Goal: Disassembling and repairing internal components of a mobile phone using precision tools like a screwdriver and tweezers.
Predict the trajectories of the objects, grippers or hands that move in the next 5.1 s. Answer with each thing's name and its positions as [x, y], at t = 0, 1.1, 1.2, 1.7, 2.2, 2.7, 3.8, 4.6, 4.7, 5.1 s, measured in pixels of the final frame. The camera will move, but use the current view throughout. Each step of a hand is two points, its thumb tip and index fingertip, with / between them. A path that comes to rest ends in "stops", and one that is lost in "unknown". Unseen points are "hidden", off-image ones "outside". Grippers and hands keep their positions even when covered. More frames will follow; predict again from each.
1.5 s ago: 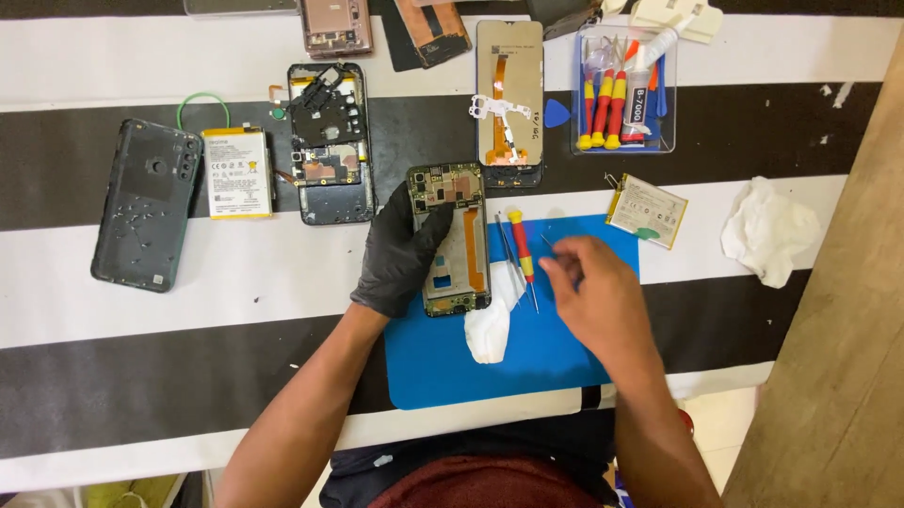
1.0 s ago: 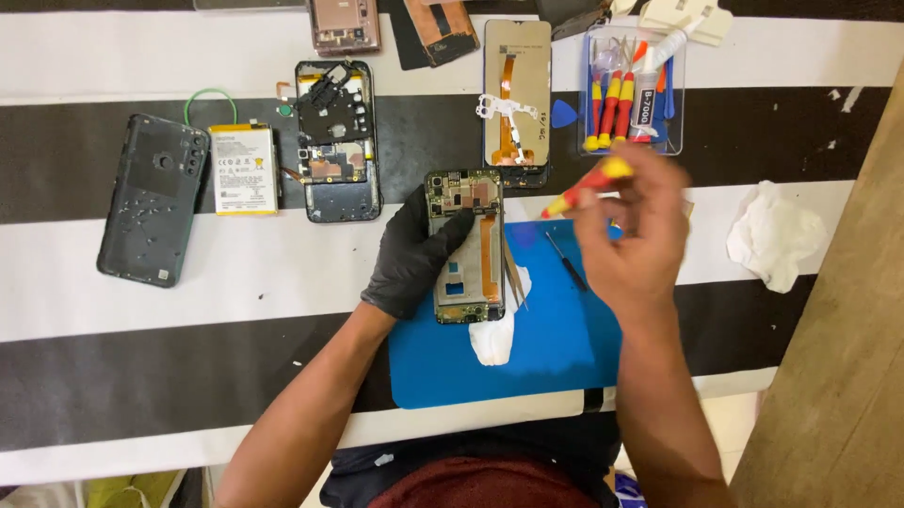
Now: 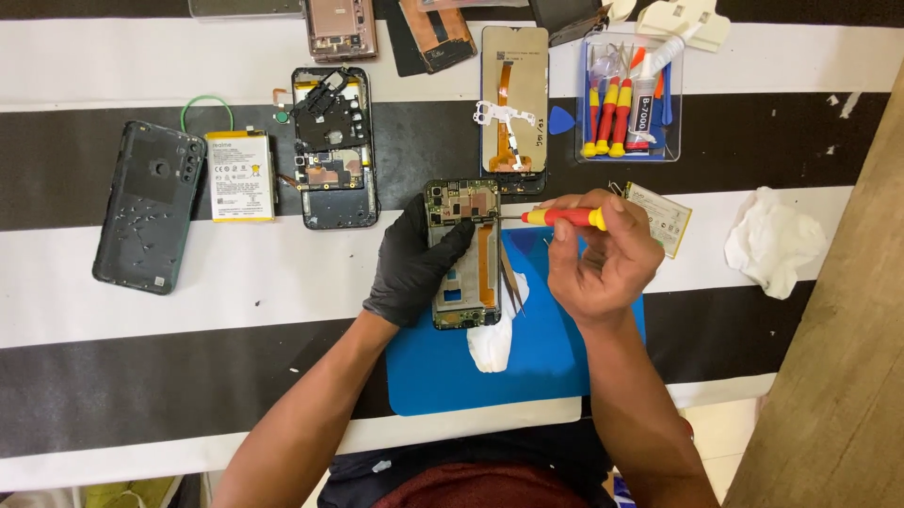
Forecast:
red and yellow screwdriver: [557, 217] [551, 220] [551, 220] [546, 222] [544, 219] [549, 218] [561, 210] [591, 210] [604, 226] [541, 244]
left hand: [456, 216]/[462, 203] [466, 219]/[453, 196] [468, 220]/[453, 196] [472, 225]/[450, 196] [481, 228]/[450, 196] [490, 231]/[452, 194] [494, 226]/[463, 201] [470, 215]/[454, 197] [471, 217]/[453, 197] [478, 217]/[452, 195]
right hand: [564, 224]/[610, 202] [560, 228]/[601, 214] [559, 228]/[598, 214] [549, 229]/[587, 211] [553, 227]/[572, 211] [547, 221]/[585, 205] [580, 209]/[606, 190] [609, 186]/[612, 144] [614, 193]/[611, 149] [532, 221]/[535, 202]

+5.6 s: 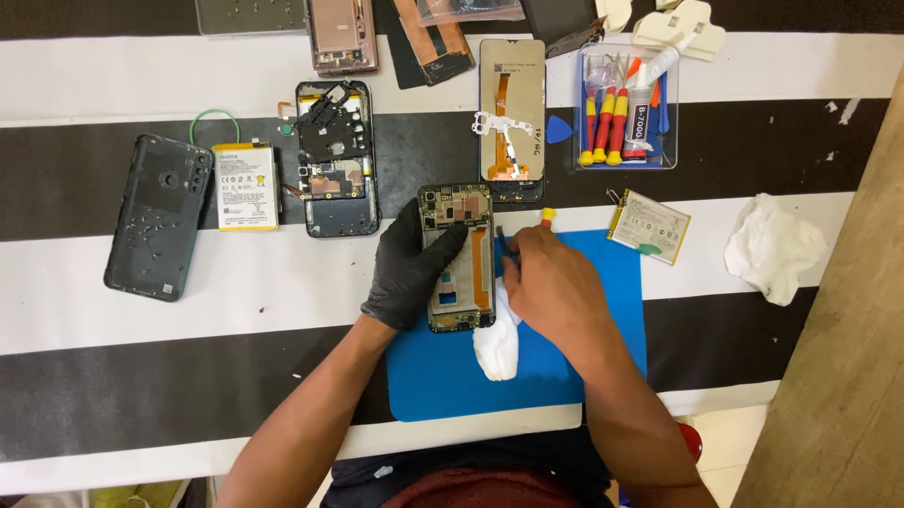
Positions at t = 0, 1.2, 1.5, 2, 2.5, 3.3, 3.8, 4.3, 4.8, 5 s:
open phone chassis with orange flex cable: [458, 257] [465, 272] [469, 275] [469, 275] [462, 270] [462, 270] [463, 268] [455, 261] [440, 249] [440, 249]
metal tweezers: [504, 247] [553, 217] [551, 213] [551, 210] [555, 223] [555, 229] [555, 229] [574, 215] [548, 198] [552, 195]
left hand: [486, 222]/[450, 199] [491, 246]/[466, 218] [480, 242]/[476, 222] [491, 233]/[483, 223] [502, 252]/[473, 210] [490, 244]/[458, 203] [484, 238]/[449, 196] [475, 229]/[439, 189] [460, 217]/[431, 187] [457, 218]/[430, 188]
right hand: [507, 264]/[515, 252] [557, 206]/[554, 208] [551, 202]/[545, 203] [548, 199]/[543, 198] [555, 213]/[552, 211] [547, 221]/[551, 220] [544, 220]/[549, 223] [571, 204]/[574, 202] [551, 188]/[551, 188] [554, 182]/[554, 183]

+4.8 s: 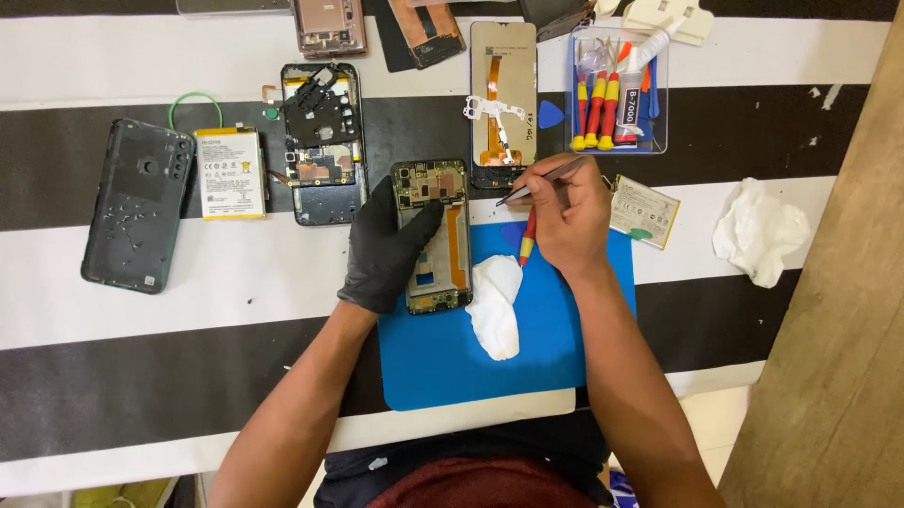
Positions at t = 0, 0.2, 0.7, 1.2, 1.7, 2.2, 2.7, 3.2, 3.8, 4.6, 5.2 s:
metal tweezers: [541, 181] [545, 177] [554, 162] [562, 162] [568, 157] [570, 160] [564, 166] [561, 168] [557, 174] [556, 175] [552, 183]
right hand: [543, 172]/[543, 173] [546, 167]/[546, 167] [546, 155]/[547, 155] [556, 155]/[556, 152] [565, 151]/[565, 148] [570, 153]/[569, 149] [561, 157]/[560, 156] [560, 159]/[557, 159] [553, 167]/[554, 170] [548, 168]/[550, 173] [542, 173]/[542, 179]

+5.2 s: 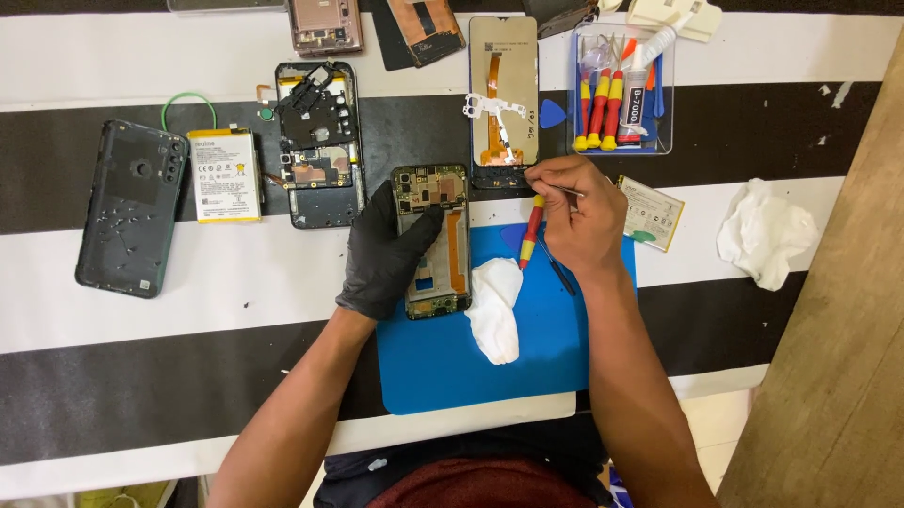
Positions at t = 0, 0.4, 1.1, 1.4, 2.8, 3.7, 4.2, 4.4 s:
open phone chassis with orange flex cable: [432, 241] [432, 243] [430, 239] [429, 239] [435, 239] [424, 229] [429, 257] [431, 271]
metal tweezers: [554, 185] [552, 178] [568, 173] [573, 172] [556, 177] [564, 189] [580, 181] [579, 186]
phone display panel with beige back: [504, 92] [502, 80] [503, 79] [503, 79] [504, 89] [503, 122] stops
black phone cover holding screws: [503, 178] [504, 167] [504, 166] [504, 166] [503, 176] [498, 208] stops
left hand: [459, 209]/[418, 174] [452, 204]/[420, 176] [462, 207]/[415, 177] [458, 207]/[416, 174] [458, 204]/[415, 175] [448, 198]/[407, 172] [460, 235]/[430, 196] [449, 260]/[430, 198]
right hand: [544, 174]/[544, 181] [545, 168]/[543, 175] [564, 164]/[563, 167] [569, 163]/[566, 163] [552, 169]/[553, 172] [561, 180]/[561, 185] [578, 173]/[578, 176] [574, 177]/[577, 181]

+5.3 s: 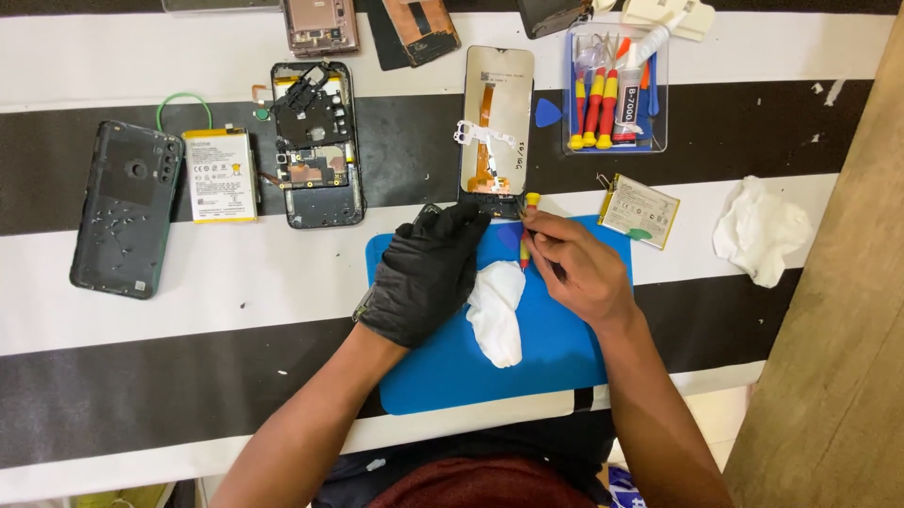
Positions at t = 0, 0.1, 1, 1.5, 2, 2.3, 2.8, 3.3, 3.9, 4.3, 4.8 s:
metal tweezers: [537, 237] [537, 237] [549, 239] [549, 241] [528, 226] [529, 227] [538, 238] [557, 232] [573, 216] [568, 214] [576, 212]
left hand: [470, 254]/[489, 217] [469, 256]/[484, 215] [466, 227]/[468, 194] [476, 206]/[464, 170] [476, 203]/[457, 166] [478, 205]/[459, 166] [486, 221]/[466, 175] [486, 231]/[469, 178] [460, 197]/[463, 175] [455, 191]/[446, 168] [451, 200]/[458, 180]
right hand: [522, 235]/[531, 244] [523, 235]/[531, 244] [532, 226]/[542, 233] [525, 229]/[535, 234] [518, 229]/[524, 238] [518, 227]/[524, 236] [523, 228]/[530, 234] [537, 217]/[548, 221] [557, 207]/[569, 207] [553, 208]/[565, 207] [560, 203]/[569, 204]

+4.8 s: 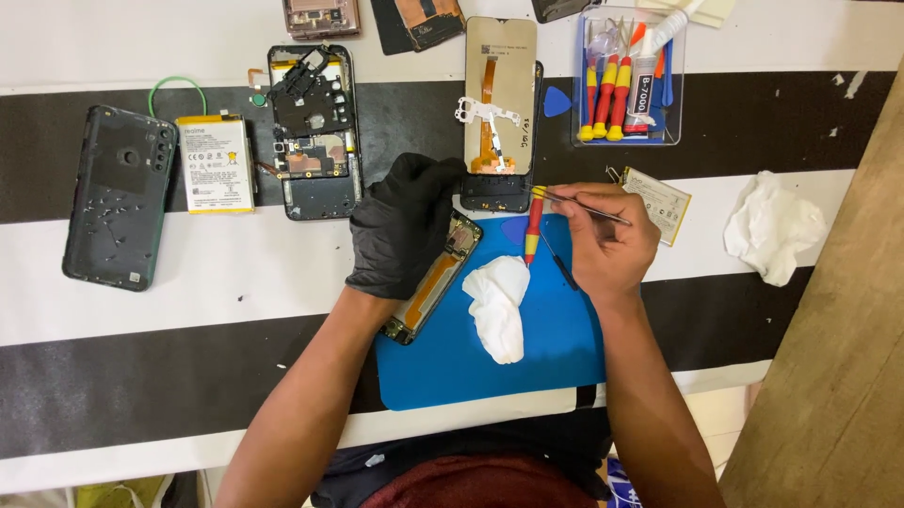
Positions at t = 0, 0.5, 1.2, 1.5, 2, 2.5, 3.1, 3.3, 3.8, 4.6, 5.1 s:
metal tweezers: [585, 207] [570, 214] [570, 214] [559, 219] [556, 216] [566, 210] stops
left hand: [454, 193]/[462, 172] [459, 189]/[449, 167] [469, 200]/[459, 171] [458, 199]/[463, 170] [466, 194]/[449, 155] [467, 210]/[467, 180] [454, 201]/[462, 177] [452, 202]/[464, 179] [470, 205]/[453, 166] stops
right hand: [568, 197]/[577, 199] [554, 208]/[563, 207] [554, 208]/[563, 206] [546, 213]/[556, 212] [549, 210]/[556, 211] [559, 205]/[568, 205] [553, 204]/[561, 204] [555, 203]/[562, 203] [554, 206]/[563, 204] [561, 204]/[568, 203] [553, 204]/[562, 202]

